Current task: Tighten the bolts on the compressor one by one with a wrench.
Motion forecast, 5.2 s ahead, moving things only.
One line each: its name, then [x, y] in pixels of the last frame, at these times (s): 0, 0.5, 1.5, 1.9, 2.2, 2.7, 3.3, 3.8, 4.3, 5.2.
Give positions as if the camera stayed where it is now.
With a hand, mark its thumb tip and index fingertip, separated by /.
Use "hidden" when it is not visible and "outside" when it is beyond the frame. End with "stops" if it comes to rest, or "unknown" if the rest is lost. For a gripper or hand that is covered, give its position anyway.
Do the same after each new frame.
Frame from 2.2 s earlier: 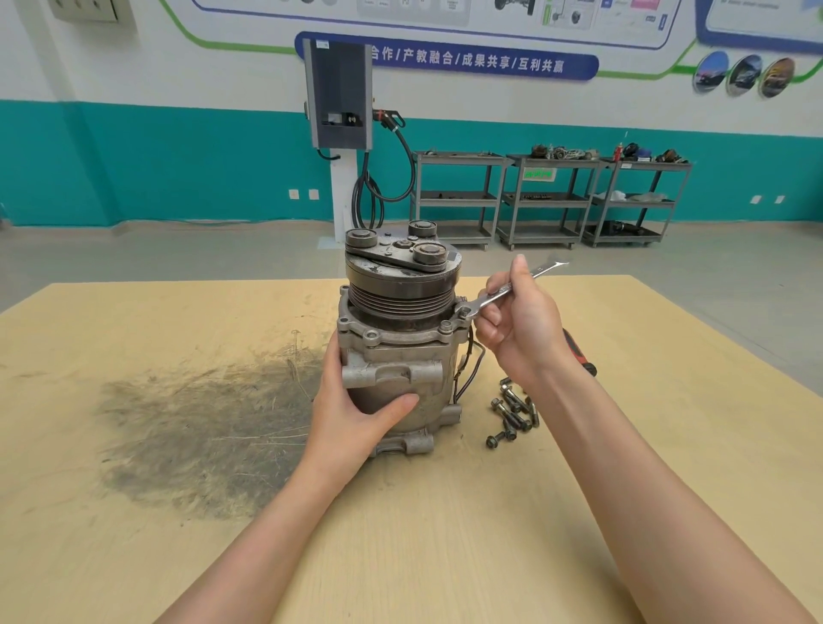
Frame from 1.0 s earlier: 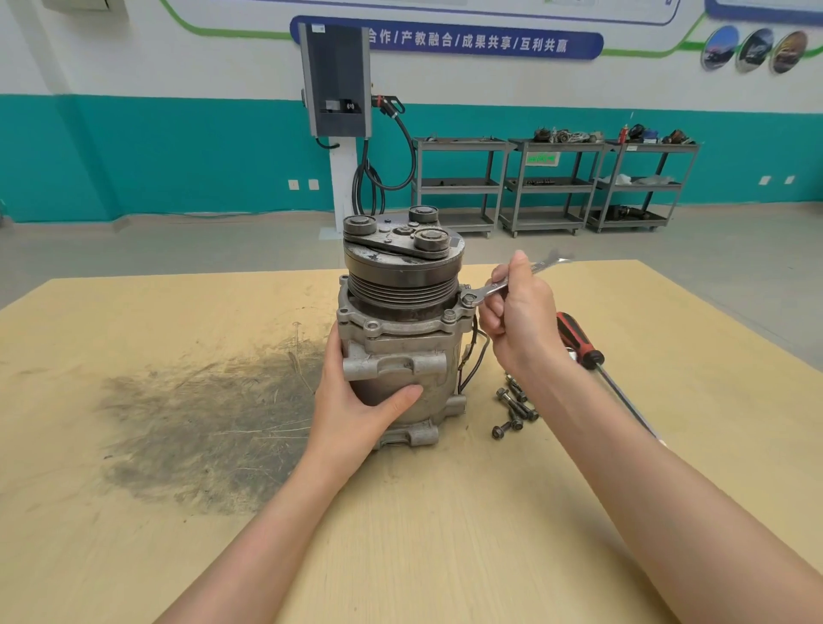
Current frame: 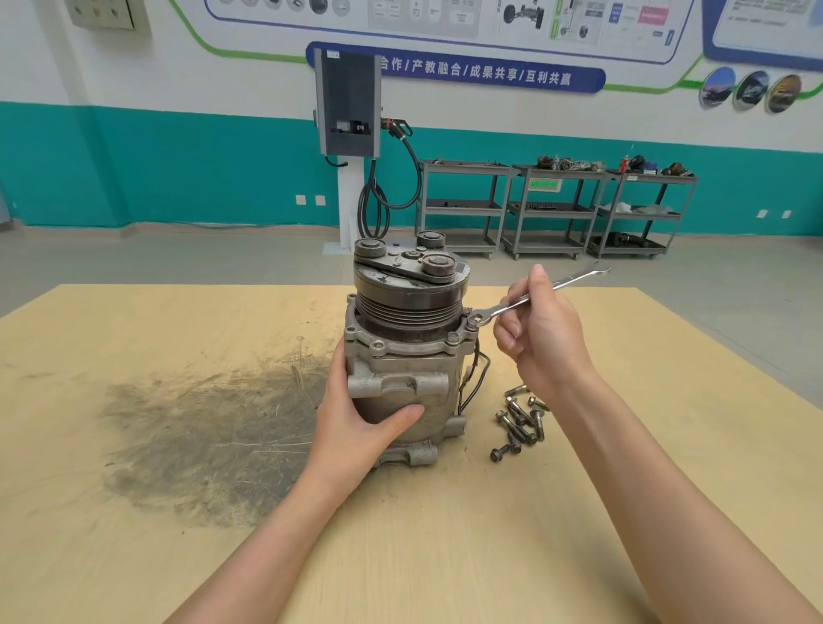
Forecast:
silver open-end wrench: [535, 295] [563, 307] [525, 301] [527, 299] [548, 307] [565, 291] [534, 297] [571, 291] [530, 298] [537, 296]
right hand: [536, 267]/[511, 298] [546, 280]/[505, 312] [525, 274]/[499, 303] [526, 274]/[498, 303] [539, 283]/[494, 310] [552, 264]/[501, 299] [530, 274]/[496, 307] [556, 265]/[509, 295] [521, 274]/[496, 304] [533, 266]/[503, 302]

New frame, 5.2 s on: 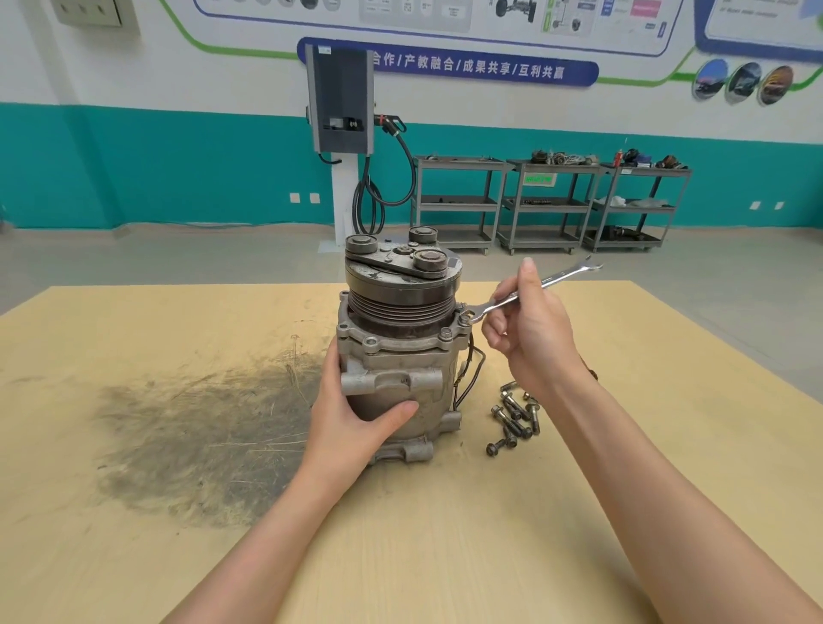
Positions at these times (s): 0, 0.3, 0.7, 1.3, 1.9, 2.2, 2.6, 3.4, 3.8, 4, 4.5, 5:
silver open-end wrench: [530, 289] [520, 294] [538, 297] [517, 289] [510, 297] [539, 290] [557, 288] [543, 298] [557, 293] [536, 287] [555, 306] [554, 283]
right hand: [526, 260]/[496, 296] [517, 264]/[489, 298] [506, 269]/[477, 309] [511, 260]/[486, 297] [509, 270]/[483, 300] [531, 267]/[490, 303] [541, 263]/[498, 298] [531, 274]/[492, 307] [537, 264]/[487, 305] [532, 261]/[496, 295] [536, 280]/[492, 309] [549, 253]/[507, 291]

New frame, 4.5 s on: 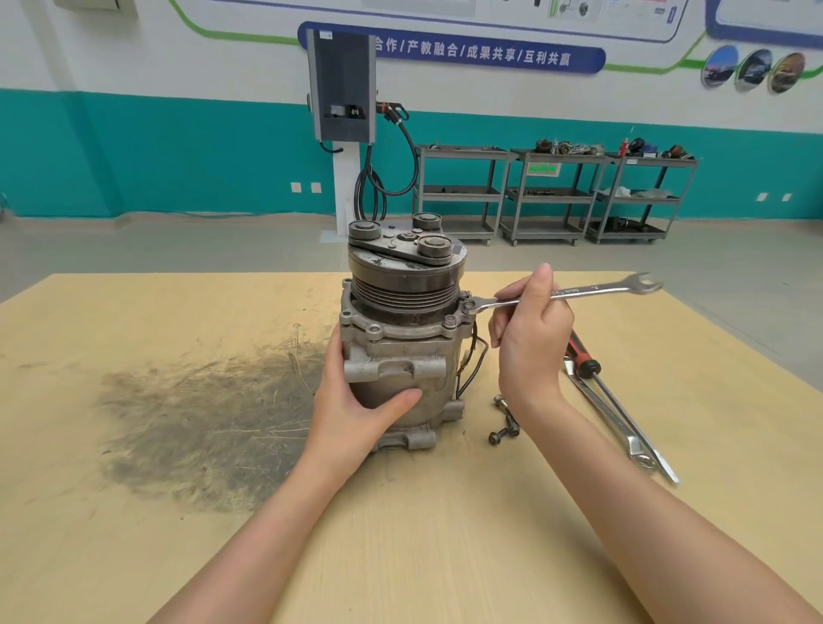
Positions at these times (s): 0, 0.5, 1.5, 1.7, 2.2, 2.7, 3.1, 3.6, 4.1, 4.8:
silver open-end wrench: [561, 295] [560, 271] [563, 295] [554, 291] [527, 278] [558, 298] [549, 275] [520, 284] [496, 275] [481, 264]
right hand: [542, 268]/[497, 298] [555, 241]/[512, 278] [536, 263]/[495, 298] [522, 260]/[488, 296] [520, 248]/[491, 287] [518, 265]/[486, 300] [545, 246]/[500, 282] [516, 258]/[488, 289] [491, 249]/[477, 282] [467, 241]/[466, 276]

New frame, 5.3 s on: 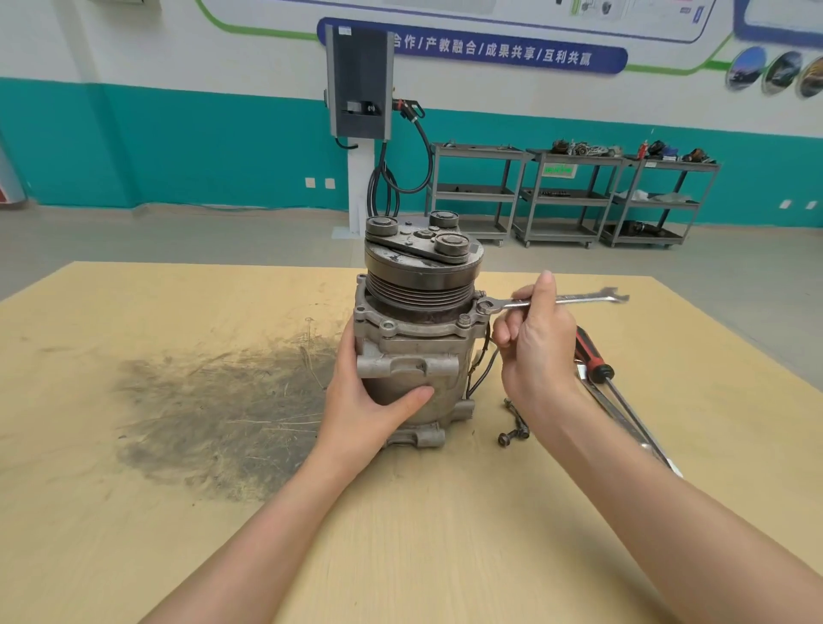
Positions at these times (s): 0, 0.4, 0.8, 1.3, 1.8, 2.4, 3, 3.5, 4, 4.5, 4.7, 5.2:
silver open-end wrench: [552, 301] [579, 326] [577, 334] [569, 285] [530, 289] [605, 334] [513, 301] [519, 296] [509, 282] [566, 272] [555, 268] [519, 278]
left hand: [434, 388]/[372, 318] [435, 388]/[372, 316] [436, 390]/[373, 318] [436, 390]/[373, 318] [436, 390]/[370, 316] [434, 391]/[371, 316] [436, 390]/[369, 312] [447, 400]/[339, 321] [437, 399]/[357, 316] [435, 390]/[357, 318] [435, 389]/[361, 318] [440, 397]/[368, 321]
right hand: [543, 277]/[513, 298] [532, 294]/[522, 317] [521, 299]/[517, 316] [543, 266]/[511, 293] [507, 269]/[490, 297] [550, 285]/[530, 306] [490, 263]/[484, 279] [481, 268]/[471, 279] [467, 251]/[452, 265] [563, 233]/[540, 265] [563, 232]/[548, 259] [522, 248]/[512, 269]

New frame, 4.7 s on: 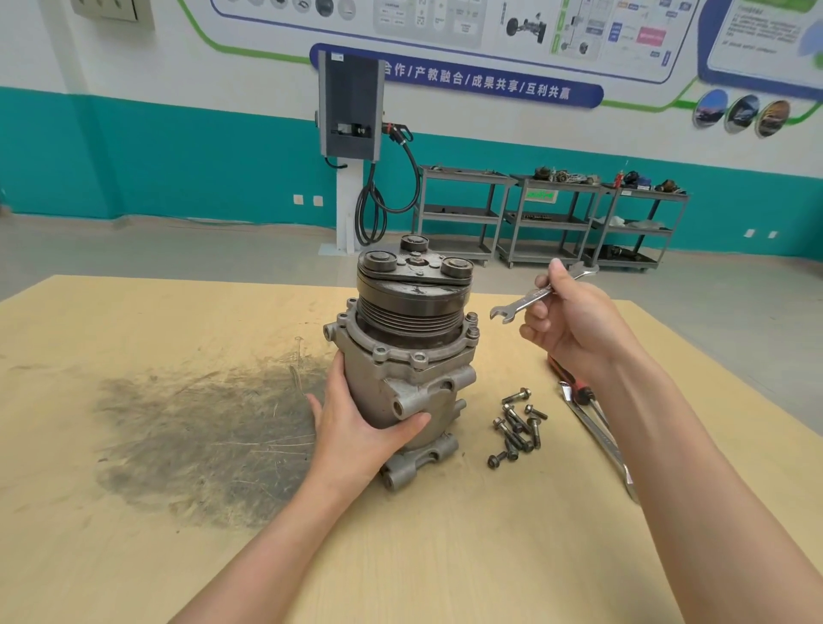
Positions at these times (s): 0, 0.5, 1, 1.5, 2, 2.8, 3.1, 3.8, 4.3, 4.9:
silver open-end wrench: [543, 293] [508, 303] [567, 348] [536, 304] [547, 323] [559, 308] [533, 302] [555, 351] [535, 304] [513, 295]
right hand: [549, 260]/[536, 285] [511, 273]/[502, 294] [554, 318]/[535, 331] [558, 276]/[527, 298] [563, 297]/[527, 319] [573, 279]/[531, 305] [544, 271]/[514, 301] [519, 320]/[507, 335] [549, 276]/[514, 307] [518, 268]/[503, 296]

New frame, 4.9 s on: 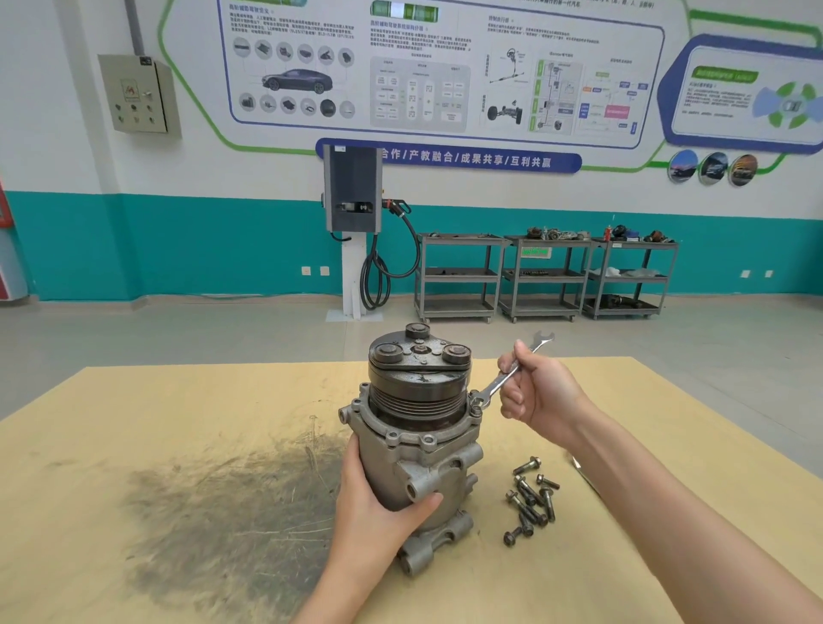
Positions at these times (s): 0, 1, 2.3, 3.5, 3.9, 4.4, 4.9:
silver open-end wrench: [512, 371] [557, 413] [529, 377] [501, 374] [503, 381] [499, 370] [510, 382]
right hand: [514, 344]/[503, 373] [553, 392]/[520, 411] [537, 348]/[509, 377] [501, 345]/[491, 373] [503, 355]/[493, 379] [499, 342]/[490, 370] [515, 352]/[495, 381]

